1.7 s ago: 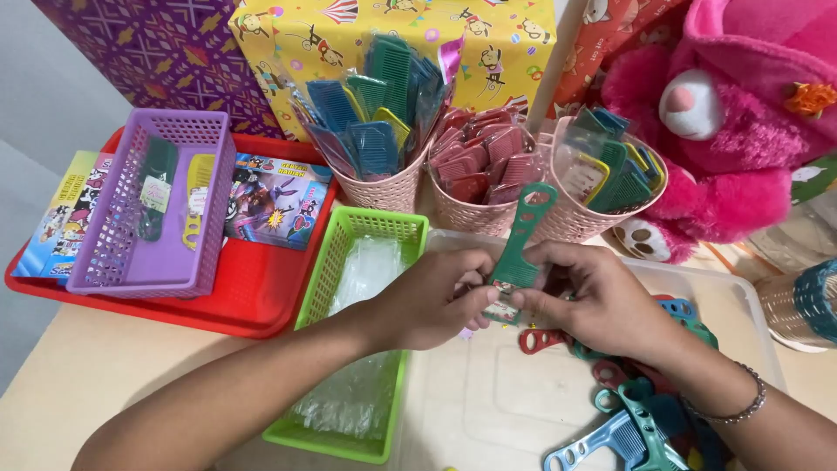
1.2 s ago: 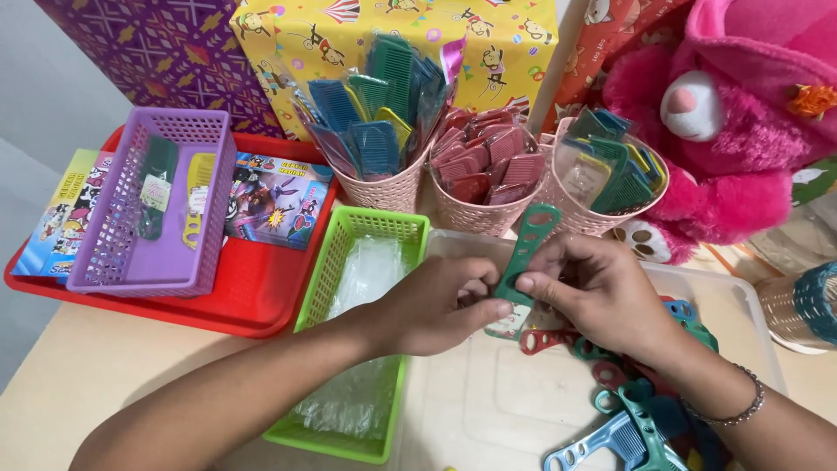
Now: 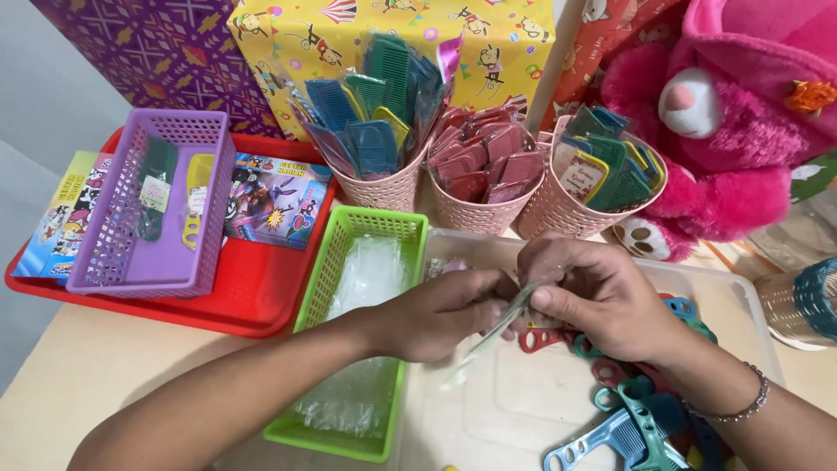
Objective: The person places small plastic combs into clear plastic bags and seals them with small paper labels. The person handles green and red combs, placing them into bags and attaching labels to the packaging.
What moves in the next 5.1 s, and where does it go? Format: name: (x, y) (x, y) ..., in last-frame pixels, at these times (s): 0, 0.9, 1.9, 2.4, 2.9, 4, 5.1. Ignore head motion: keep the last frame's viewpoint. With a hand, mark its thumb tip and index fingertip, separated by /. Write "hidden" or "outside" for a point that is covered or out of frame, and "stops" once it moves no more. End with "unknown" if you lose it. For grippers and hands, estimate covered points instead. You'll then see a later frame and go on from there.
green comb in clear bag with label: (490, 335) (471, 337) (479, 358) (463, 353) (470, 356) (464, 357) (461, 332)
left hand: (508, 309)/(527, 316) (492, 272)/(499, 276) (501, 283)/(511, 281) (505, 286)/(509, 311) (519, 306)/(524, 314) (515, 317)/(515, 324) (493, 266)/(492, 282)
right hand: (536, 294)/(532, 299) (525, 290)/(518, 284) (527, 289)/(525, 290) (514, 301)/(522, 295) (522, 299)/(533, 308) (524, 304)/(525, 305) (536, 269)/(551, 289)

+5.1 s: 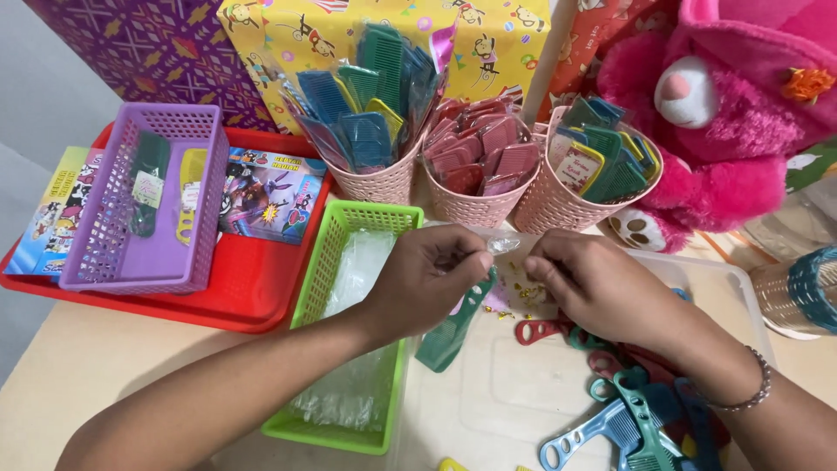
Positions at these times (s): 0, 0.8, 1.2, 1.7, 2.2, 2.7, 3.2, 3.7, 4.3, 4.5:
green comb in clear bag with label: (455, 324) (453, 335) (453, 339) (452, 339) (459, 349) (459, 347) (463, 342) (460, 343) stops
gold twist tie: hidden hidden hidden (516, 280) (500, 276) (497, 267) (503, 274) (507, 272) (503, 275) (503, 279)
left hand: (487, 258)/(486, 273) (488, 267)/(495, 275) (488, 270)/(495, 276) (486, 267)/(491, 275) (498, 286)/(498, 295) (493, 274)/(498, 277) (493, 277)/(504, 279) (495, 275)/(508, 285) (499, 269)/(506, 274) (497, 275)/(503, 280)
right hand: (530, 260)/(546, 280) (523, 296)/(524, 287) (520, 290)/(520, 286) (528, 277)/(525, 278) (508, 274)/(509, 277) (507, 277)/(502, 278) (510, 276)/(506, 274) (513, 280)/(516, 280) (509, 278)/(507, 278) (510, 280)/(508, 281)

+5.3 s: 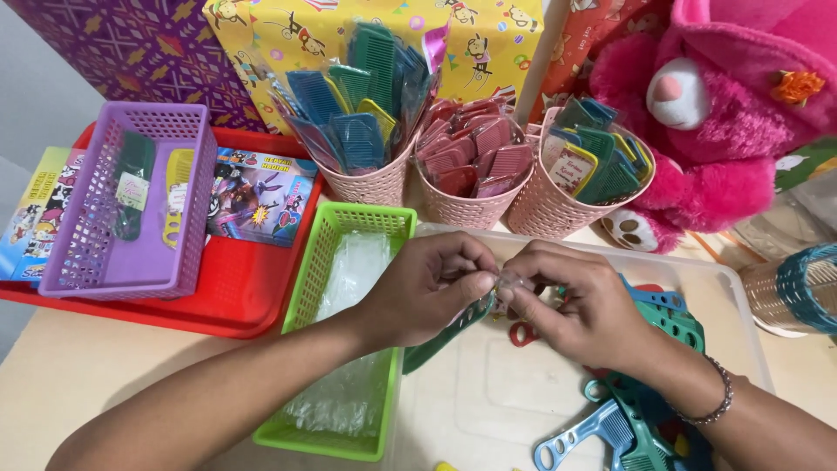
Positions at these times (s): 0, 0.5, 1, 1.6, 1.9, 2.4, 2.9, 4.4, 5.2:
green comb in clear bag with label: (445, 335) (455, 340) (444, 346) (443, 345) (441, 351) (438, 365) (441, 357) (448, 353) (459, 349)
left hand: (498, 278)/(501, 275) (498, 289)/(504, 291) (488, 272)/(490, 275) (493, 270)/(496, 276) (485, 273)/(488, 276) (482, 278)/(485, 285) (484, 278)/(484, 287) (479, 281)/(488, 291) (495, 298)/(497, 288)
right hand: (503, 286)/(503, 291) (518, 303)/(515, 306) (508, 283)/(508, 295) (506, 276)/(497, 274) (505, 284)/(497, 277) (494, 300)/(491, 279) (502, 292)/(499, 282) (495, 287)/(493, 290) (503, 274)/(512, 289)

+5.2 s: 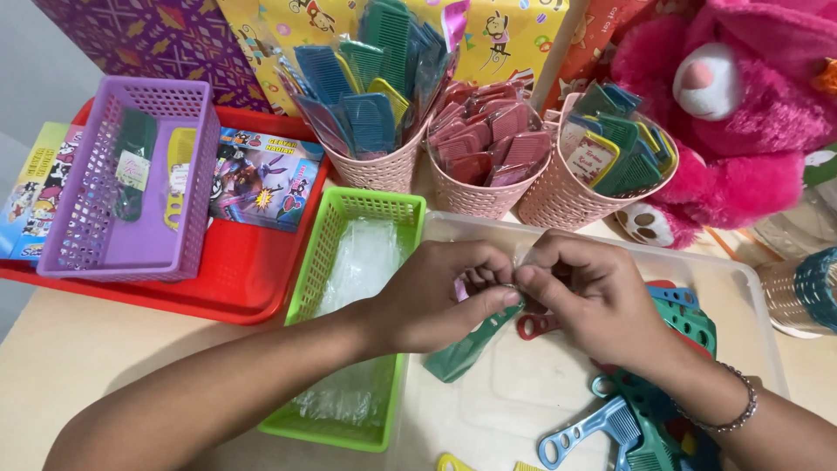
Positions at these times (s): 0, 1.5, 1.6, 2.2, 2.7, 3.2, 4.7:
green comb in clear bag with label: (471, 343) (514, 272) (511, 271) (502, 289) (519, 291) (551, 241) (505, 290)
gold twist tie: hidden (571, 357) (552, 375) (509, 368) (523, 376) hidden hidden
left hand: (509, 291)/(511, 281) (485, 248)/(462, 208) (483, 246)/(458, 204) (493, 250)/(484, 210) (495, 254)/(488, 214) (485, 303)/(520, 241) (494, 251)/(486, 273)
right hand: (519, 267)/(528, 282) (582, 312)/(554, 332) (554, 312)/(543, 313) (513, 303)/(527, 305) (521, 286)/(539, 301) (558, 252)/(558, 232) (509, 293)/(527, 302)

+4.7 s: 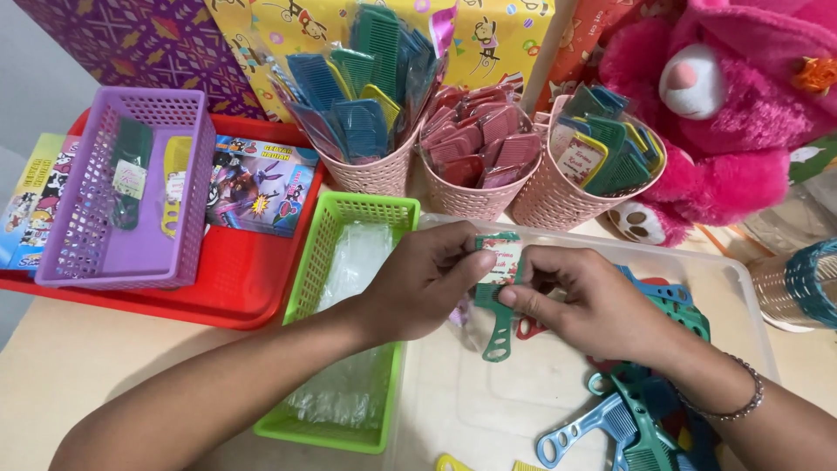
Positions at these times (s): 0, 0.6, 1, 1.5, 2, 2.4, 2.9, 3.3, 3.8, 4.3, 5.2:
green comb in clear bag with label: (500, 290) (508, 286) (535, 264) (729, 141) (654, 154) (634, 161) (619, 172) (615, 178) stops
left hand: (488, 253)/(480, 274) (503, 297)/(486, 291) (510, 279)/(492, 287) (600, 184)/(605, 185) (630, 168)/(636, 132) (615, 150)/(660, 98) (598, 179)/(626, 154) (596, 185)/(618, 150) (581, 190)/(585, 188) (358, 298)/(350, 297) (349, 295)/(347, 300)
right hand: (503, 294)/(521, 302) (522, 261)/(528, 277) (556, 258)/(573, 271) (769, 148)/(779, 126) (683, 167)/(687, 169) (639, 169)/(651, 152) (632, 169)/(643, 144) (631, 170)/(637, 141) (603, 199)/(619, 212) (386, 279)/(398, 277) (366, 300)/(368, 285)

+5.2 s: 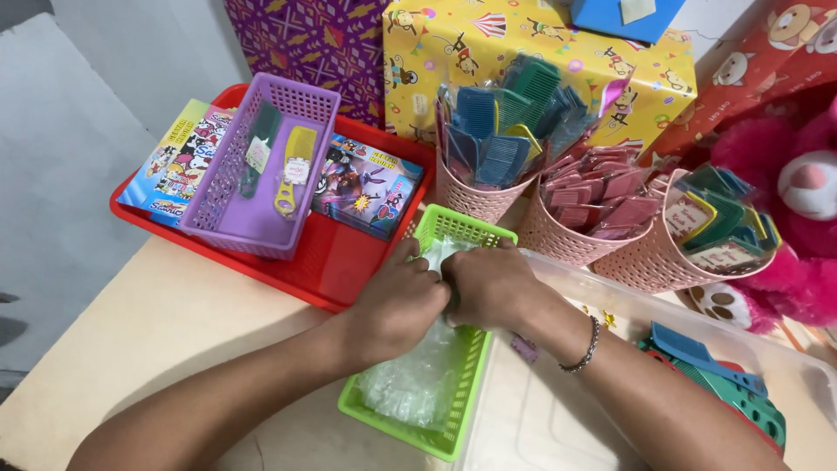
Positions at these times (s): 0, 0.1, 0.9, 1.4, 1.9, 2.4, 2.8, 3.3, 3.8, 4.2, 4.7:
empty clear plastic bag: hidden hidden (459, 259) (570, 313) (571, 343) (584, 351) (579, 345) (569, 339) (515, 330) stops
left hand: (432, 305)/(429, 309) (432, 303)/(430, 309) (431, 254)/(465, 240) (538, 305)/(542, 306) (544, 368)/(577, 341) (580, 376)/(597, 341) (574, 326)/(559, 347) (564, 325)/(538, 348) (537, 303)/(533, 323) (540, 308)/(536, 329) (541, 311)/(537, 329)
right hand: (450, 314)/(452, 300) (450, 315)/(454, 297) (484, 266)/(485, 282) (545, 300)/(541, 322) (621, 323)/(608, 337) (632, 326)/(624, 331) (604, 333)/(605, 341) (595, 332)/(592, 346) (589, 330)/(585, 324) (566, 344)/(572, 339) (567, 356)/(565, 347)

